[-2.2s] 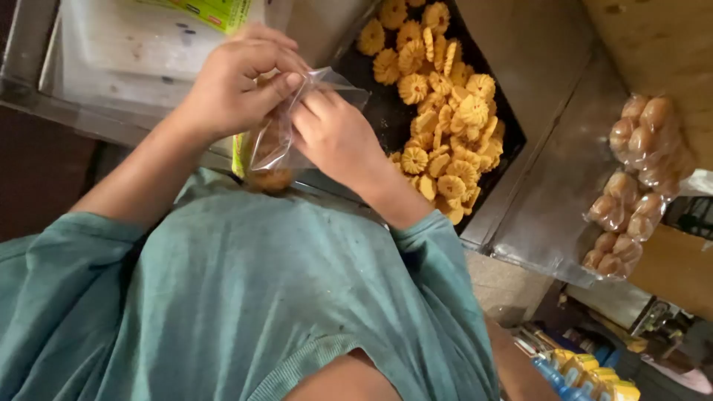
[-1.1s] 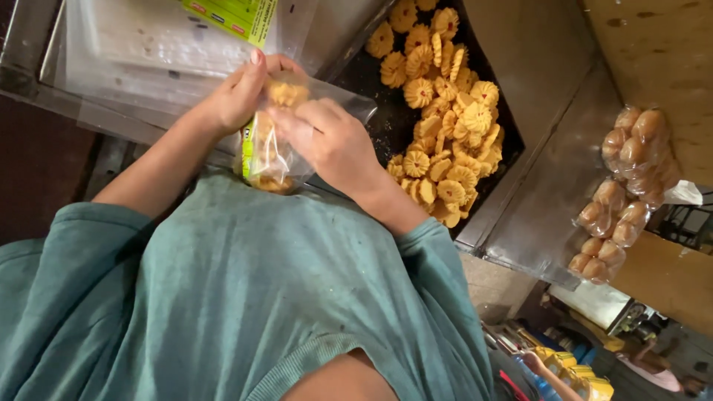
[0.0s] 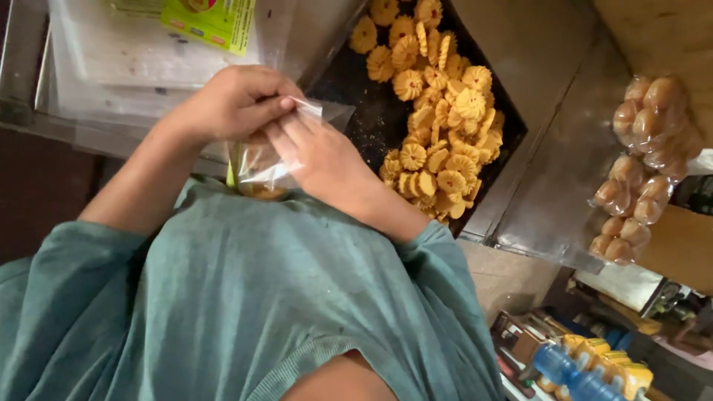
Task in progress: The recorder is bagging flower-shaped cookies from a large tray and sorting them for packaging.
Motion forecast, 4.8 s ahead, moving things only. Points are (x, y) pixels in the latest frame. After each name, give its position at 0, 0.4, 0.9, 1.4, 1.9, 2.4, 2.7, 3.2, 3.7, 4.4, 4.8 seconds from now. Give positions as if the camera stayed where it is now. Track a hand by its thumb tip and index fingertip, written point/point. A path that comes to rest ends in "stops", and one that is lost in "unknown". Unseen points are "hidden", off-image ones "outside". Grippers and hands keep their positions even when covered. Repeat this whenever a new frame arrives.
clear bag of stacked cookies with green label: (263, 156) (268, 148) (271, 144) (265, 137) (264, 134) (255, 134) (213, 127) (219, 129) (222, 129) (218, 123) (226, 118)
flower-shaped cookie: hidden hidden hidden hidden hidden hidden (378, 27) (343, 73) (321, 76) stops
flower-shaped cookie: (363, 35) (363, 35) (363, 35) (363, 35) (363, 35) (363, 35) (363, 35) (363, 35) outside (313, 59) (317, 74)
left hand: (291, 105)/(298, 99) (293, 102)/(301, 100) (290, 80)/(299, 83) (290, 71)/(300, 77) (255, 106)/(274, 81) (256, 229)/(229, 199) (199, 178)/(171, 176) (216, 182)/(190, 176) (220, 183)/(194, 178) (223, 182)/(195, 179) (239, 183)/(208, 168)
right hand: (285, 151)/(270, 121) (267, 156)/(265, 136) (263, 147)/(259, 127) (261, 163)/(268, 157) (302, 215)/(293, 203) (348, 93)/(342, 78) (353, 42)/(346, 5) (315, 78)/(323, 47) (313, 9)/outside (310, 88)/(309, 37) (315, 100)/(323, 49)

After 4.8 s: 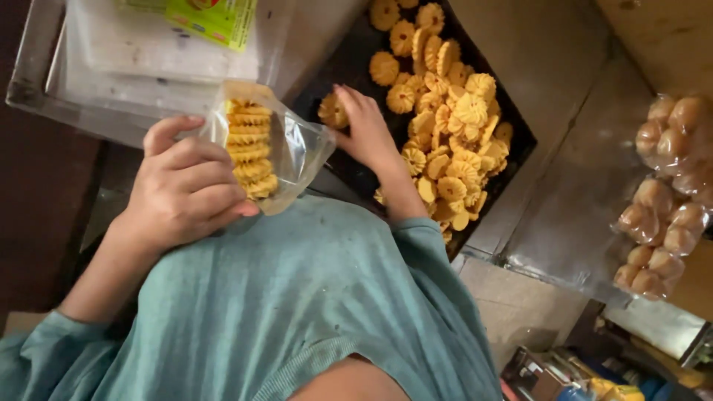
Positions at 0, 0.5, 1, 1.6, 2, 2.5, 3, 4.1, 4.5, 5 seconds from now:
clear bag of stacked cookies with green label: (252, 148) (240, 150) (239, 142) (248, 136) (254, 125) (252, 138) (258, 128) (353, 89) (333, 55) outside
flower-shaped cookie: (332, 109) (317, 113) (317, 113) (325, 123) hidden hidden hidden hidden hidden hidden
flower-shaped cookie: (384, 68) (384, 68) (350, 89) (334, 119) (278, 155) (257, 195) hidden hidden hidden hidden
left hand: (261, 206)/(234, 192) (242, 208)/(217, 203) (241, 195)/(216, 187) (257, 197)/(228, 185) (265, 206)/(246, 186) (253, 212)/(239, 191) (250, 187)/(234, 126) unknown
right hand: (330, 132)/(338, 87) (329, 101)/(337, 80) (324, 111)/(343, 74) (317, 137)/(333, 102) (278, 163)/(255, 132) (311, 203)/(301, 155) (284, 168)/(285, 157) (412, 121)/(409, 115) (416, 80)/(412, 77) outside

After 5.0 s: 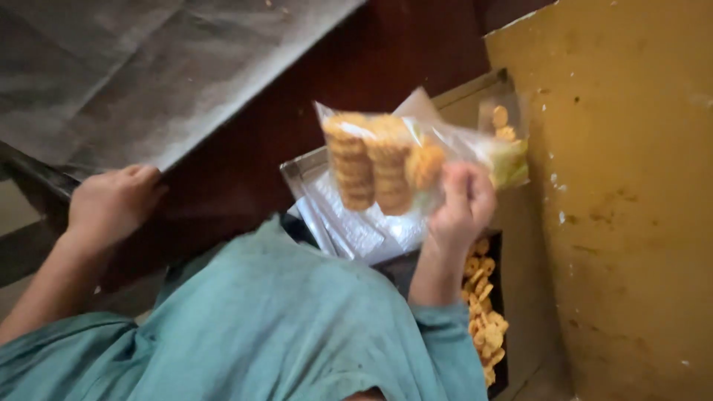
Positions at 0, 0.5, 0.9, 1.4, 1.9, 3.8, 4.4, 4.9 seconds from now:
clear bag of stacked cookies with green label: (390, 162) (200, 113) (173, 142) (50, 165) (33, 175) hidden hidden hidden
clear bag partly filled with cookies: (505, 139) (505, 139) (505, 139) (505, 139) (505, 139) (505, 139) (601, 175) (550, 145)
left hand: (164, 188)/(148, 186) (189, 195)/(136, 146) (142, 175)/(126, 139) outside outside unknown
right hand: (457, 171)/(448, 177) (232, 91)/(221, 92) (168, 157)/(148, 129) (357, 139)/(351, 123) (436, 162)/(438, 152) (472, 170)/(477, 162) (482, 121)/(522, 103) (530, 141)/(534, 133)

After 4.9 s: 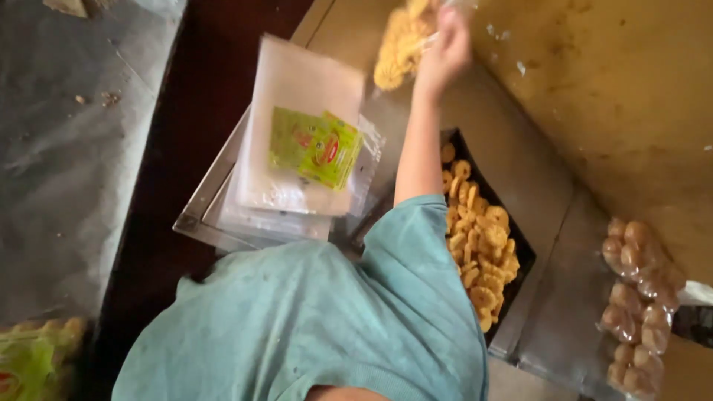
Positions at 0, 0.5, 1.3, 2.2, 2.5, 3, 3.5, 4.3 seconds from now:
clear bag of stacked cookies with green label: hidden outside outside (80, 304) hidden hidden hidden hidden
clear bag partly filled with cookies: (405, 45) (39, 78) outside hidden hidden hidden hidden hidden
loose green bakery label: (330, 150) (330, 150) (330, 150) (330, 150) (330, 150) (310, 135) (443, 84) hidden
empty clear bag with green label: (294, 134) (294, 134) (294, 134) (294, 134) (294, 134) (298, 109) (456, 31) (411, 107)
right hand: (445, 17)/(446, 4) (229, 8)/outside (13, 278)/outside (277, 224)/(269, 212) (357, 214)/(357, 203) (389, 226)/(391, 217) (395, 186)/(372, 162) (359, 186)/(358, 190)

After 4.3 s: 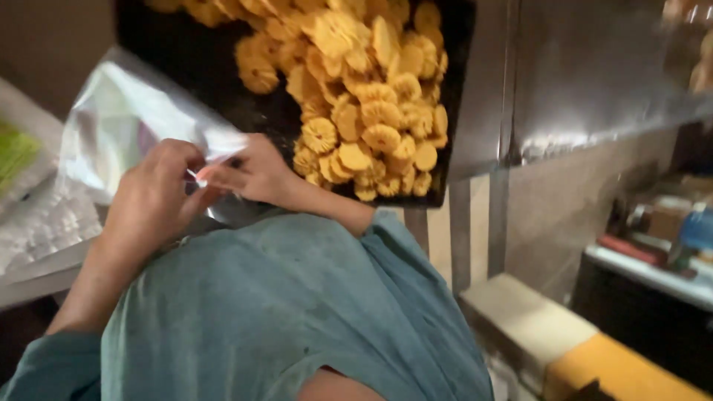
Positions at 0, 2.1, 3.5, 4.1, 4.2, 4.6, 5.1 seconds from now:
empty clear bag with green label: (139, 134) (67, 133) (79, 141) (89, 148) (87, 147) (84, 142) (84, 138)
flower-shaped cookie: hidden (260, 93) (239, 136) stops
flower-shaped cookie: hidden hidden (270, 93) (271, 125) stops
flower-shaped cookie: hidden hidden hidden hidden hidden (278, 103) (268, 116)
left hand: (223, 194)/(199, 157) (57, 182)/(70, 180) (72, 173)/(78, 163) (87, 189)/(89, 181) (83, 191)/(87, 181) (76, 183)/(87, 171) (83, 183)/(94, 182)
right hand: (206, 162)/(211, 161) (290, 123)/(291, 113) (280, 100)/(282, 86) (297, 66)/(280, 51) (298, 67)/(283, 53) (282, 127)/(265, 84) (290, 129)/(252, 111)

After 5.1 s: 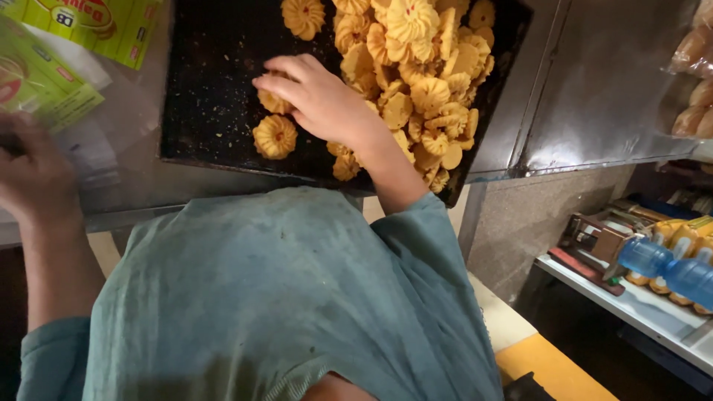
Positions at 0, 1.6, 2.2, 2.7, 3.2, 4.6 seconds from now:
empty clear bag with green label: (39, 84) (46, 99) (50, 98) (45, 106) (47, 95) (47, 92)
flower-shaped cookie: (275, 95) (289, 94) stops
flower-shaped cookie: hidden hidden hidden outside outside (217, 142)
left hand: (30, 135)/(44, 133) (52, 147)/(42, 146) (58, 148)/(46, 148) (59, 147)/(50, 155) (61, 148)/(47, 148) (56, 141)/(44, 139)
right hand: (294, 110)/(257, 85) outside (315, 51)/(305, 32) (333, 9)/outside (324, 11)/outside (261, 109)/(231, 79)

